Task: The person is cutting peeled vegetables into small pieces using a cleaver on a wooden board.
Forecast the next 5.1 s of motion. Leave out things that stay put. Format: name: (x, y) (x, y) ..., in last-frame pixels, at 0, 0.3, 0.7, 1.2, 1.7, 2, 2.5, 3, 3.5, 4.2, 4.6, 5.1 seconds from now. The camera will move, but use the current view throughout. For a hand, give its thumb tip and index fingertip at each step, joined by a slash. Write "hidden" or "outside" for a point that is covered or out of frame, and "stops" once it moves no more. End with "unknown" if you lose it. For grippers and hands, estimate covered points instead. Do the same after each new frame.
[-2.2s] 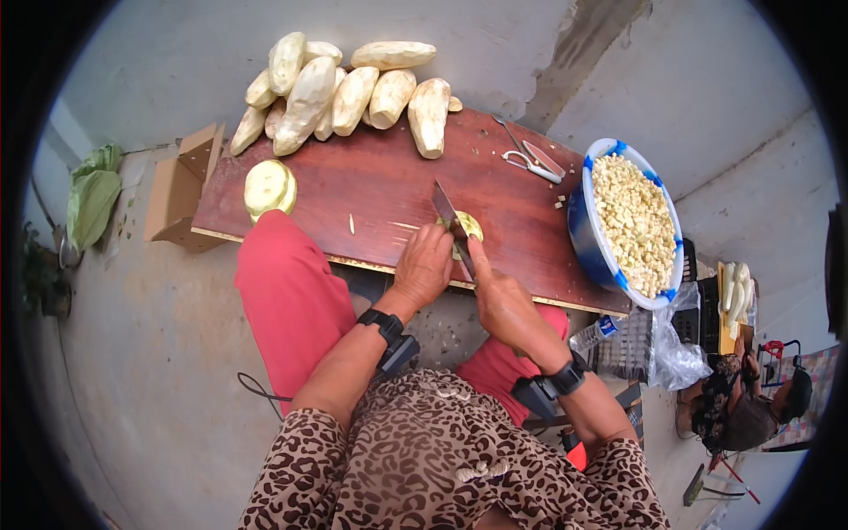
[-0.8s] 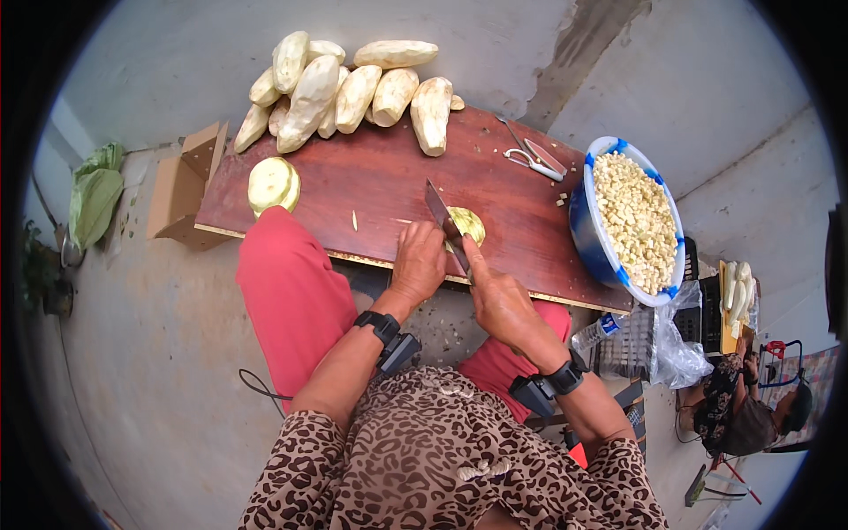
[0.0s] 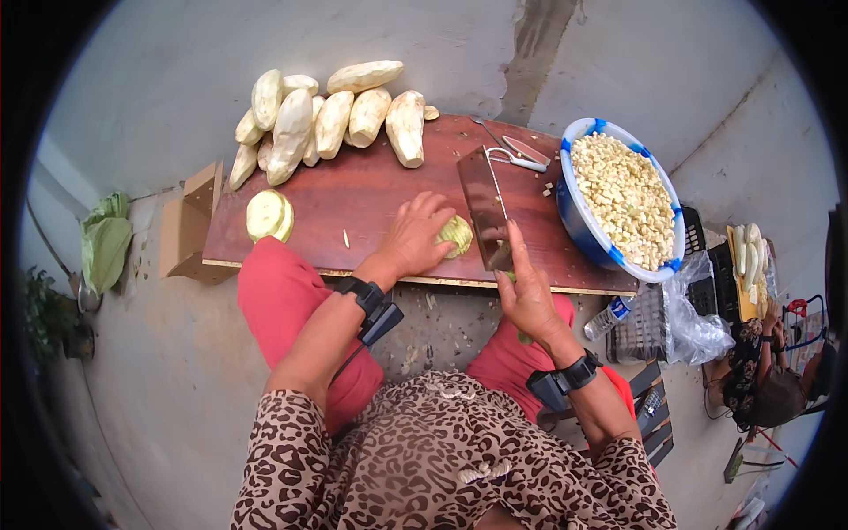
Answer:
cleaver with green handle: (486, 215) (504, 227) (493, 228) (466, 224) (449, 223) (453, 225) (451, 225) (445, 224) (445, 216) (445, 222) (436, 222) (436, 215)
chopped pale green vegetable slices: (453, 236) (457, 239) (438, 223) (431, 228) (435, 227) (436, 232) (439, 232) (438, 231) (443, 229) (443, 230) (440, 238) (436, 232)
left hand: (443, 239)/(443, 208) (464, 258)/(468, 231) (456, 232)/(445, 214) (438, 242)/(427, 205) (444, 242)/(429, 212) (437, 250)/(426, 212) (441, 249)/(429, 215) (441, 248)/(434, 216) (440, 247)/(429, 212) (438, 244)/(428, 213) (432, 244)/(430, 218) (430, 243)/(426, 222)
right hand: (504, 276)/(518, 219) (514, 289)/(533, 233) (505, 286)/(522, 233) (483, 281)/(489, 230) (473, 280)/(473, 230) (476, 282)/(474, 230) (475, 282)/(473, 231) (473, 281)/(467, 227) (475, 277)/(473, 223) (473, 280)/(470, 225) (469, 280)/(461, 225) (468, 280)/(465, 221)

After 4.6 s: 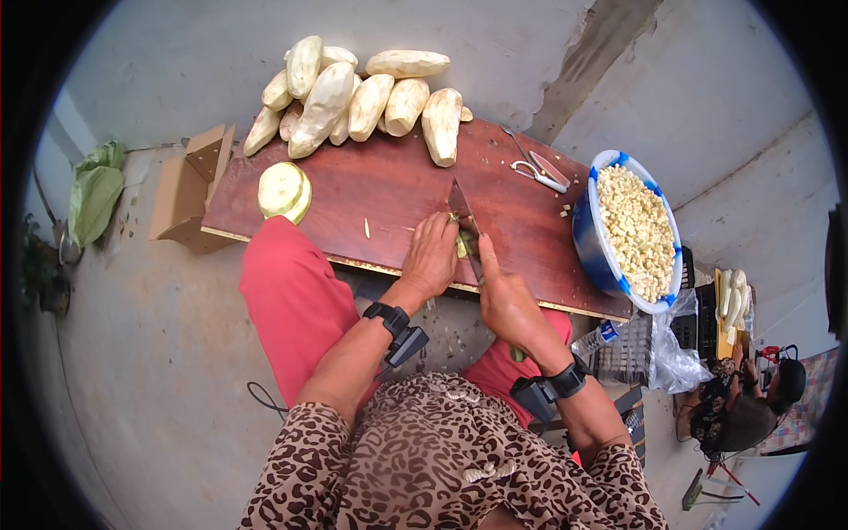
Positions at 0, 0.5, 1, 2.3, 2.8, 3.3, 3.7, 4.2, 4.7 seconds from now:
cleaver with green handle: (465, 227) (466, 220) (460, 223) (453, 230) (456, 227) (443, 225) (452, 230) (439, 228) (477, 240)
chopped pale green vegetable slices: (460, 242) (457, 236) (460, 243) (448, 246) (448, 241) (457, 229) (437, 239) (455, 232) (438, 234)
left hand: (451, 247)/(453, 221) (450, 246)/(450, 224) (448, 249)/(453, 226) (441, 249)/(444, 236) (438, 249)/(443, 232) (438, 251)/(441, 240) (428, 250)/(430, 230) (428, 253)/(433, 240) (415, 239)/(416, 224)
right hand: (487, 289)/(490, 234) (487, 288)/(495, 231) (479, 288)/(485, 236) (480, 294)/(480, 238) (475, 288)/(486, 235) (471, 291)/(471, 238) (473, 292)/(480, 238) (466, 296)/(469, 239) (485, 290)/(505, 240)

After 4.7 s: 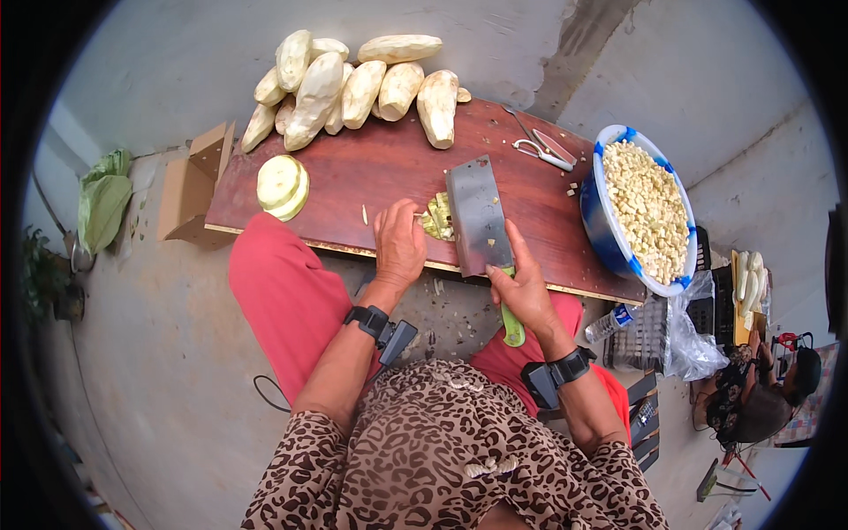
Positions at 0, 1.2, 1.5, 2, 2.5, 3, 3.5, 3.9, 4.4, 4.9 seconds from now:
cleaver with green handle: (478, 221) (483, 223) (466, 220) (469, 205) (474, 197) (483, 183) (495, 179) (509, 177) (517, 213) (521, 232)
chopped pale green vegetable slices: (439, 217) (447, 229) hidden hidden hidden (450, 223) (459, 214) (459, 216) (446, 215) (449, 219)
left hand: (416, 223)/(416, 208) (434, 178)/(436, 179) (417, 173)/(446, 181) (430, 175)/(462, 173) (440, 183)/(466, 180) (444, 189)/(468, 188) (455, 189)/(483, 194) (458, 194)/(479, 198) (439, 186)/(438, 179) (434, 199)/(424, 183)
right hand: (489, 273)/(509, 220) (505, 264)/(507, 230) (489, 260)/(490, 227) (486, 246)/(491, 213) (489, 234)/(493, 205) (488, 218)/(505, 194) (502, 204)/(512, 190) (516, 199)/(521, 186) (522, 246)/(540, 220) (524, 274)/(545, 243)

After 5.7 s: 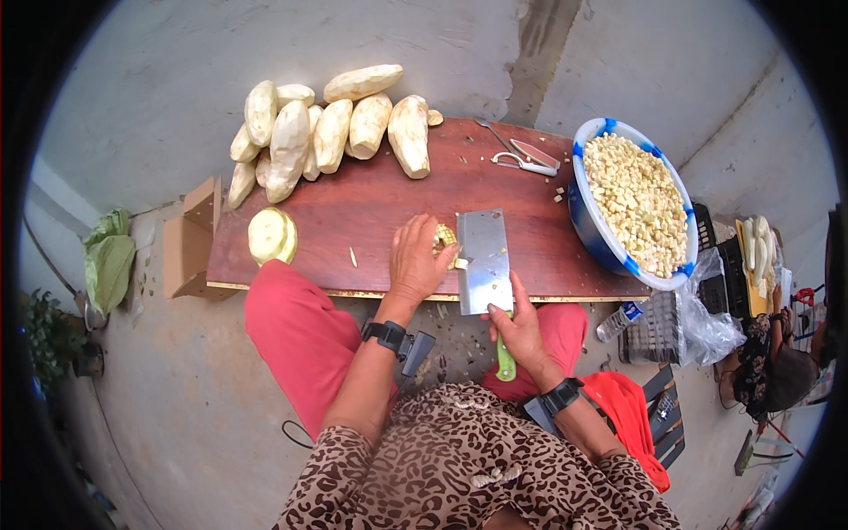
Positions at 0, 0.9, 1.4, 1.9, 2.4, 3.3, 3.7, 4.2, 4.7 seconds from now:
cleaver with green handle: (485, 266) (477, 239) (659, 223) (665, 242) (635, 234) (488, 245) (490, 248) (486, 248) (488, 240)
chopped pale green vegetable slices: (444, 242) (466, 204) (661, 173) hidden hidden hidden hidden hidden hidden
round pale vegetable slices: hidden hidden hidden hidden hidden (273, 231) (276, 228) (343, 214) (435, 244)
left hand: (452, 247)/(430, 217) (477, 208)/(461, 183) (648, 192)/(656, 167) (627, 215)/(655, 205) (557, 171)/(560, 166) (273, 230)/(251, 227) (278, 221)/(258, 228) (341, 204)/(329, 194) (448, 263)/(428, 225)
right hand: (489, 309)/(510, 271) (465, 287)/(495, 239) (631, 262)/(669, 234) (646, 281)/(679, 258) (622, 282)/(649, 253) (493, 286)/(513, 250) (496, 287)/(514, 255) (491, 286)/(510, 254) (504, 291)/(515, 244)

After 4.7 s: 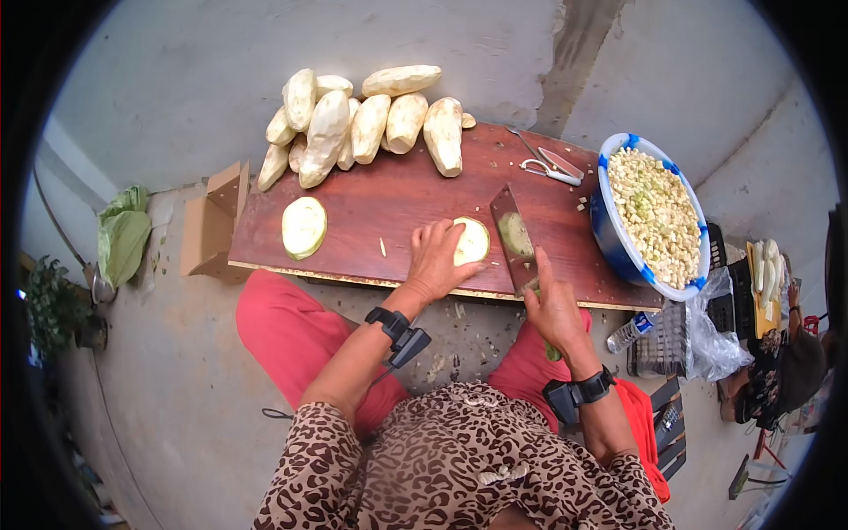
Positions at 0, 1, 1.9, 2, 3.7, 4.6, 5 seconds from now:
cleaver with green handle: (515, 242) (518, 236) (517, 232) (518, 232) (505, 222) (501, 227) (491, 229)
left hand: (475, 262)/(458, 225) (485, 266)/(476, 232) (493, 262)/(481, 232) (493, 262)/(481, 232) (481, 267)/(474, 230) (481, 263)/(482, 231) (484, 264)/(486, 237)
right hand: (527, 293)/(541, 248) (529, 281)/(545, 231) (529, 274)/(543, 225) (529, 275)/(544, 227) (515, 275)/(528, 226) (522, 282)/(528, 230) (523, 287)/(516, 236)

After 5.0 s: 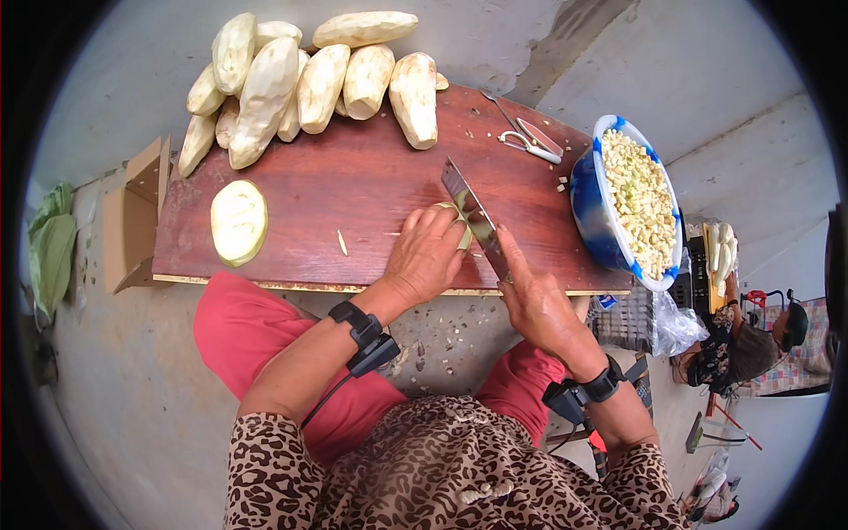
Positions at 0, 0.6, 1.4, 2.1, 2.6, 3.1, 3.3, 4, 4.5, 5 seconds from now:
cleaver with green handle: (476, 217) (471, 216) (467, 209) (460, 212) (461, 203) (447, 203) (438, 194) (433, 194) (451, 220) (437, 201)
left hand: (460, 253)/(464, 223) (413, 194)/(413, 179) (451, 253)/(462, 228) (451, 254)/(461, 228) (453, 254)/(459, 229) (451, 254)/(456, 230) (451, 257)/(457, 229) (448, 261)/(452, 235) (446, 263)/(450, 238) (442, 266)/(447, 238)
right hand: (512, 285)/(508, 228) (514, 283)/(504, 226) (504, 273)/(500, 218) (520, 291)/(500, 229) (497, 270)/(495, 215) (494, 272)/(482, 217) (483, 259)/(476, 205) (485, 265)/(472, 208) (503, 283)/(489, 226) (482, 265)/(473, 212)

